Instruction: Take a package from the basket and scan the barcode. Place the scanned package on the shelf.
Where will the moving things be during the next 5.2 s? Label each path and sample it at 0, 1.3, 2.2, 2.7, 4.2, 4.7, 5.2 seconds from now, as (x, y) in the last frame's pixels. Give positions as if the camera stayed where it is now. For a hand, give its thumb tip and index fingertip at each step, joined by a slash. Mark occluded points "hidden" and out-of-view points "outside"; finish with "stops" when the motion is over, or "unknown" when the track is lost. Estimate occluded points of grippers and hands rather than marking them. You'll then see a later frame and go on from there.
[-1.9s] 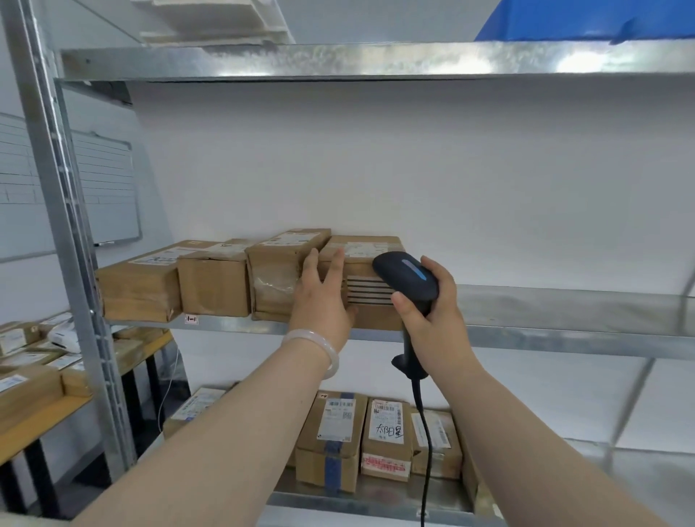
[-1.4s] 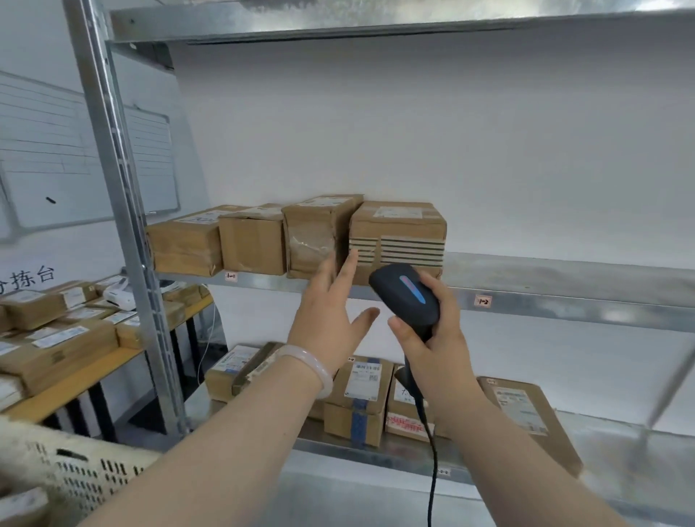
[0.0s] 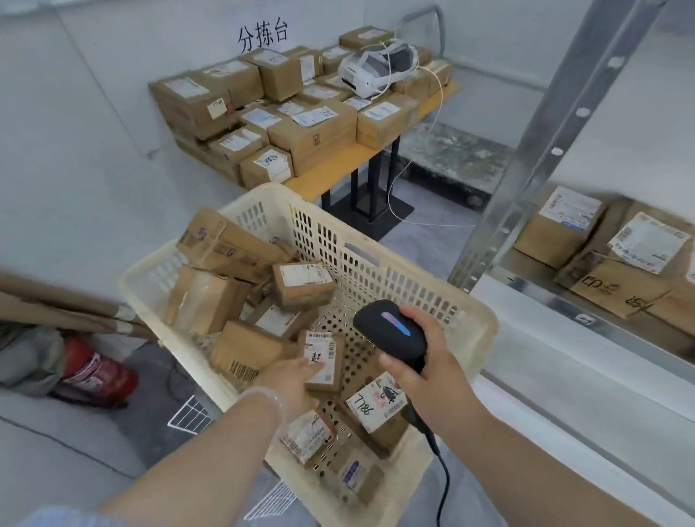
black barcode scanner: (392, 334) (569, 397) hidden outside hidden hidden hidden
small taped box with orange-edged label: (307, 437) (442, 338) (682, 289) (676, 282) hidden hidden hidden
left hand: (315, 399)/(322, 358) (394, 328)/(406, 286) (613, 268)/(642, 195) (626, 275)/(649, 198) unknown
right hand: (380, 357)/(397, 310) (537, 422)/(585, 372) unknown

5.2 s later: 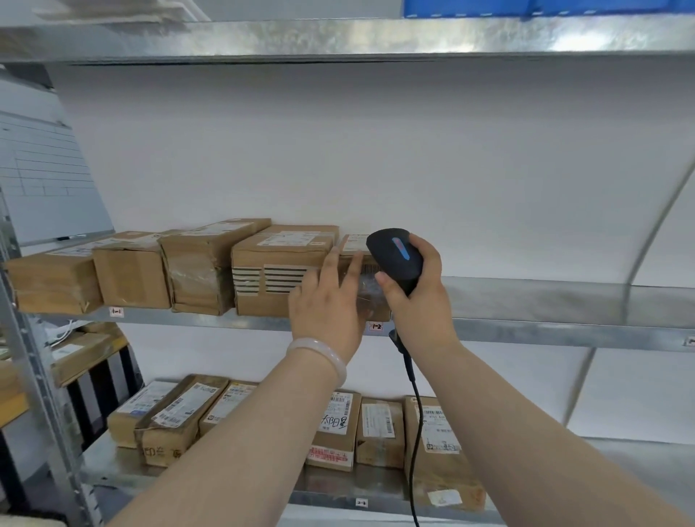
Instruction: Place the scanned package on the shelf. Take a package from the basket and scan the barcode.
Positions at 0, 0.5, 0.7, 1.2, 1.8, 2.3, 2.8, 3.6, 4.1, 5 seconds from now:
black barcode scanner: (396, 259) (400, 283) (362, 332) (60, 486) outside outside outside outside outside outside
left hand: (360, 300)/(353, 249) (365, 315)/(352, 260) (328, 354)/(309, 300) outside/(19, 471) outside outside outside outside outside outside
right hand: (381, 276)/(406, 238) (382, 300)/(409, 258) (342, 350)/(367, 307) (47, 520)/(52, 467) outside outside outside outside outside outside

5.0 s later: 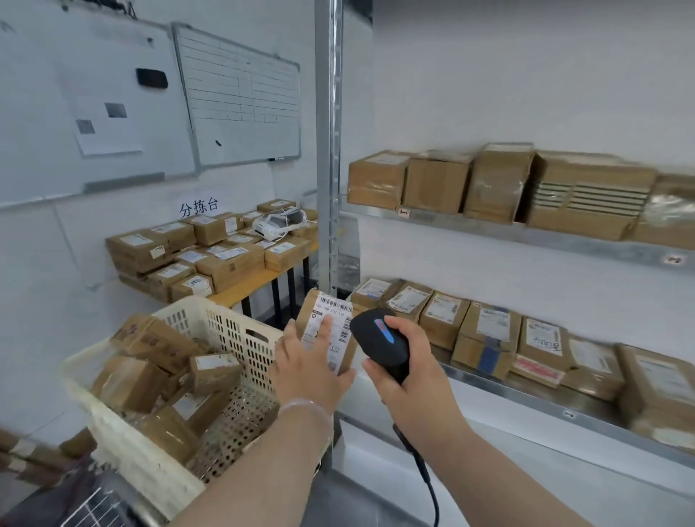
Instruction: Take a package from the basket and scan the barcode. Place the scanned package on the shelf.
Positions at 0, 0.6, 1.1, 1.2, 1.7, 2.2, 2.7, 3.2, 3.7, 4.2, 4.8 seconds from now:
black barcode scanner: (381, 341) (428, 373) (430, 371) (438, 370) (644, 355) outside outside outside outside outside outside
small brown box with white label: (328, 330) (360, 316) (360, 314) (365, 313) (540, 302) outside outside outside outside outside outside
left hand: (357, 362)/(324, 311) (359, 362)/(362, 296) (357, 360)/(360, 294) (365, 360)/(365, 294) (574, 346)/(526, 276) outside outside outside outside outside outside/(682, 267)
right hand: (365, 364)/(381, 324) (412, 401)/(422, 355) (414, 396)/(426, 353) (422, 394)/(435, 350) (606, 372)/(665, 339) outside outside outside outside outside outside

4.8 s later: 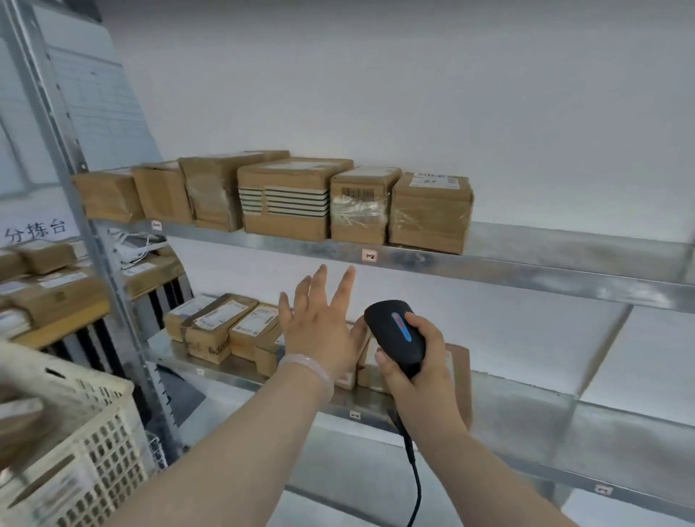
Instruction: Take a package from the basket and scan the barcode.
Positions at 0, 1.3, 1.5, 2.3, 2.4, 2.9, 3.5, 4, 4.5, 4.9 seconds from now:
black barcode scanner: (396, 335) (12, 360) (23, 360) (42, 377) (41, 376) (17, 364) outside outside outside outside
flat printed box marked 7786: hidden (32, 477) (32, 477) (59, 480) (58, 479) (3, 438) outside outside outside outside
left hand: (364, 310)/(348, 263) outside outside outside/(46, 477) outside/(42, 475) outside outside outside outside outside
right hand: (378, 358)/(401, 320) (1, 381)/(6, 345) (10, 381)/(21, 347) (32, 394)/(43, 365) (31, 394)/(41, 365) (5, 382)/(20, 350) outside outside outside outside

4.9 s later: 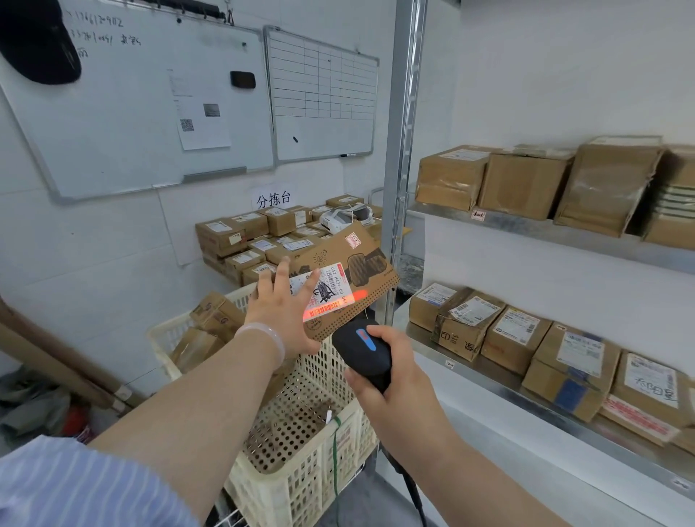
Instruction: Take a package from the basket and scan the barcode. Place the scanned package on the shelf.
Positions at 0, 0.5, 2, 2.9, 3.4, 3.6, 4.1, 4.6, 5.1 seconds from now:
black barcode scanner: (364, 348) (404, 354) outside outside outside outside outside (447, 392) (354, 323)
flat printed box marked 7786: (335, 284) (358, 287) outside outside outside outside stops
left hand: (323, 343)/(315, 265) (349, 352)/(335, 270) outside outside outside outside (693, 490)/(641, 414) (397, 421)/(370, 372) (320, 365)/(295, 335)
right hand: (346, 374)/(364, 335) (379, 372)/(409, 335) unknown

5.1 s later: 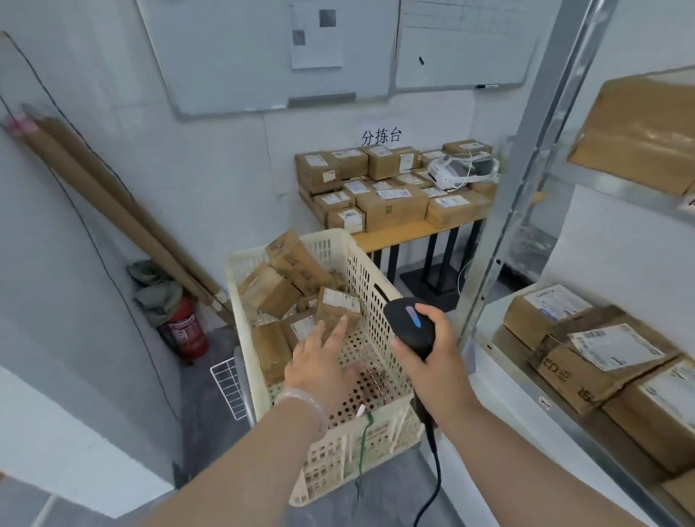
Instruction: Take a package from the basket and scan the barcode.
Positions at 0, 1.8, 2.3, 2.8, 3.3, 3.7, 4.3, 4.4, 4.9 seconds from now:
black barcode scanner: (410, 325) (352, 330) (385, 312) (422, 353) (566, 516) outside outside outside outside
small box with purple-marked tape: hidden (315, 428) (345, 324) (390, 362) (486, 462) outside outside outside outside
left hand: (360, 357)/(341, 311) (322, 406)/(316, 407) (335, 322)/(328, 307) (386, 335)/(391, 358) (452, 440)/(472, 443) outside outside outside outside/(690, 518)
right hand: (390, 342)/(413, 309) (340, 334)/(351, 318) (374, 314)/(390, 297) (408, 358)/(436, 338) (533, 502)/(603, 504) outside outside outside outside

